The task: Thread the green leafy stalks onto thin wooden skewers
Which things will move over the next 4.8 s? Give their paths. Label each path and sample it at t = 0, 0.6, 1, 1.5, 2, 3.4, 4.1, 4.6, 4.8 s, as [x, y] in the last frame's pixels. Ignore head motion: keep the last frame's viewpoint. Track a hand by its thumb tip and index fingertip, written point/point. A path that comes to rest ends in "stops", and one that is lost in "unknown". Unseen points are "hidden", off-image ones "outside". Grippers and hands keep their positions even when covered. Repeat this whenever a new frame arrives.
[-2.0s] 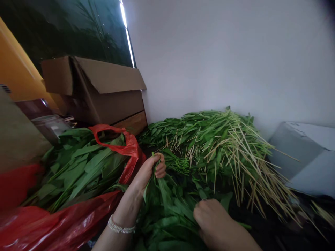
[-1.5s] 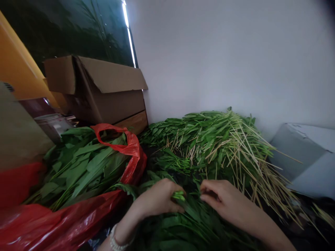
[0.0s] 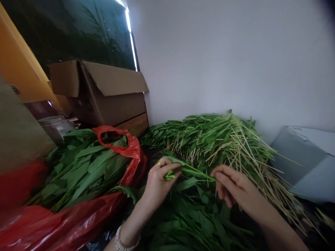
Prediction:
bunch of plucked green leaves: [169, 176] [170, 177] [169, 178] [172, 182] [164, 177] [171, 178] [157, 170] [173, 185] [174, 183]
green leafy stalk: [195, 172] [200, 180] [200, 183] [200, 189] [205, 185] [204, 179] [206, 182] [203, 183] [202, 184]
left hand: [180, 172]/[182, 167] [184, 178]/[186, 180] [185, 182]/[184, 186] [184, 190]/[184, 193] [173, 187]/[176, 185] [184, 177]/[188, 176] [165, 174]/[170, 175] [187, 188]/[188, 186] [191, 190]/[191, 192]
right hand: [215, 173]/[211, 179] [217, 179]/[218, 181] [217, 182]/[218, 184] [218, 187]/[217, 191] [227, 185]/[225, 185] [224, 178]/[222, 177] [225, 181]/[224, 181] [220, 182]/[218, 181] [218, 184]/[216, 184]

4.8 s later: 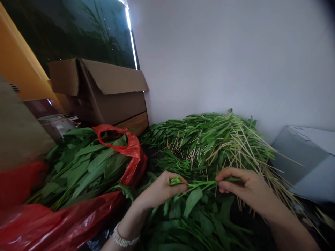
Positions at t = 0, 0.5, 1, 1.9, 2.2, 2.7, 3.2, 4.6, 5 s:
bunch of plucked green leaves: [174, 182] [176, 181] [152, 164] [181, 186] [173, 177] [161, 179] [180, 184] [168, 174] [178, 169]
green leafy stalk: [202, 183] [200, 183] [196, 182] [195, 181] [193, 181] [192, 181] [199, 184] [200, 176] [198, 182]
left hand: [191, 189]/[191, 191] [184, 185]/[188, 185] [162, 158]/[164, 161] [184, 184]/[188, 183] [179, 178]/[182, 181] [166, 162]/[166, 167] [193, 184]/[197, 179] [171, 158]/[173, 164] [190, 170]/[190, 163]
right hand: [218, 183]/[216, 183] [215, 184]/[213, 185] [213, 182]/[211, 185] [208, 184]/[203, 182] [204, 188]/[200, 188] [209, 184]/[203, 186] [210, 184]/[204, 187] [214, 179]/[210, 182] [210, 183]/[206, 187]

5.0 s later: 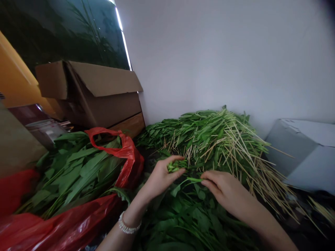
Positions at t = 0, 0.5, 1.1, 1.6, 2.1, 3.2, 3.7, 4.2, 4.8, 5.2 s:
bunch of plucked green leaves: [172, 169] [185, 190] [186, 191] [178, 184] [174, 177] [173, 174] [182, 192] [188, 207] [174, 183] [167, 178]
green leafy stalk: [193, 180] [195, 184] [195, 183] [190, 189] [192, 180] [185, 183] hidden hidden hidden hidden
green leafy stalk: hidden hidden hidden hidden hidden hidden hidden [204, 216] [193, 194] [207, 154]
left hand: [184, 168]/[184, 162] [191, 191]/[195, 189] [192, 198]/[192, 191] [186, 189]/[185, 194] [193, 185]/[184, 180] [183, 173]/[185, 180] [196, 204]/[196, 197] [194, 213]/[198, 214] [187, 184]/[189, 186] [178, 178]/[181, 169]
right hand: [204, 181]/[200, 184] [201, 185]/[204, 195] [200, 189]/[199, 193] [193, 192]/[199, 204] [199, 183]/[192, 180] [191, 186]/[189, 194] [198, 218]/[197, 227] [211, 190]/[206, 196] [204, 195]/[196, 193] [245, 156]/[239, 153]

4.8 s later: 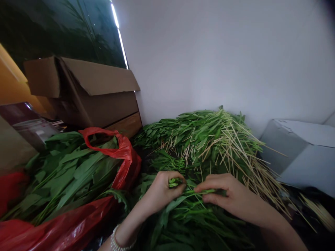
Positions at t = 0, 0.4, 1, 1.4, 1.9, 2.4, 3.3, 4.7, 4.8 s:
bunch of plucked green leaves: [173, 183] [166, 178] [162, 173] [173, 176] [167, 172] [176, 184] [156, 180] [160, 182] [164, 182]
green leafy stalk: [192, 195] [205, 154] [196, 164] [198, 170] [194, 176] [196, 177] [192, 177] [191, 180] [190, 181]
left hand: [186, 185]/[188, 186] [177, 178]/[179, 169] [179, 170]/[180, 170] [188, 174]/[189, 174] [180, 168]/[182, 167] [190, 181]/[192, 178] [162, 159]/[166, 164] [166, 159]/[167, 164] [170, 159]/[172, 166]
right hand: [203, 195]/[195, 193] [242, 156]/[237, 153] [221, 156]/[217, 155] [213, 164]/[208, 159] [207, 174]/[206, 176] [205, 176]/[202, 177] [208, 174]/[202, 173] [202, 177]/[202, 182] [200, 178]/[200, 183]

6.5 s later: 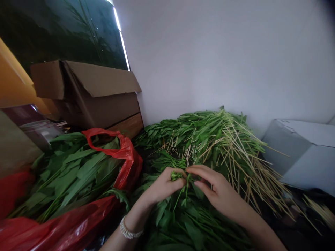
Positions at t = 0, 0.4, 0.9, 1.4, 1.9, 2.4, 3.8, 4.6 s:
bunch of plucked green leaves: [173, 179] [174, 180] [156, 186] [147, 182] [179, 187] [182, 189] hidden [170, 163]
green leafy stalk: [187, 182] [185, 190] [180, 180] [186, 156] [192, 173] hidden hidden hidden
left hand: [186, 183]/[189, 186] [184, 186]/[187, 185] [164, 160]/[163, 163] [159, 157]/[157, 155] [189, 180]/[194, 172] [177, 181]/[185, 185] [187, 160]/[191, 151] [199, 194]/[201, 191]
right hand: [196, 179]/[186, 173] [193, 183]/[189, 186] [202, 173]/[200, 175] [203, 169]/[203, 176] [197, 176]/[194, 181] [199, 186]/[192, 192] [220, 164]/[214, 165] [218, 171]/[210, 170]

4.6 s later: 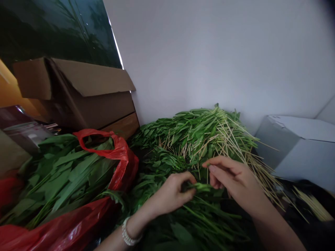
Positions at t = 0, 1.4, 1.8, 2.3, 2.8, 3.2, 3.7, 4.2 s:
long branching leafy stalk: [199, 188] [236, 151] [205, 155] [199, 164] [195, 168] [195, 170] [194, 170] [195, 174]
left hand: [194, 191]/[196, 188] [179, 200]/[183, 181] [134, 152]/[125, 143] [186, 176]/[187, 176] [176, 174]/[174, 166] [182, 186]/[181, 186] [176, 178]/[180, 183] [164, 189]/[176, 183]
right hand: [211, 167]/[203, 167] [315, 142]/[313, 148] [262, 142]/[260, 148] [223, 151]/[217, 154] [204, 158]/[200, 160] [204, 158]/[201, 159] [206, 161]/[201, 161] [208, 161]/[204, 163]

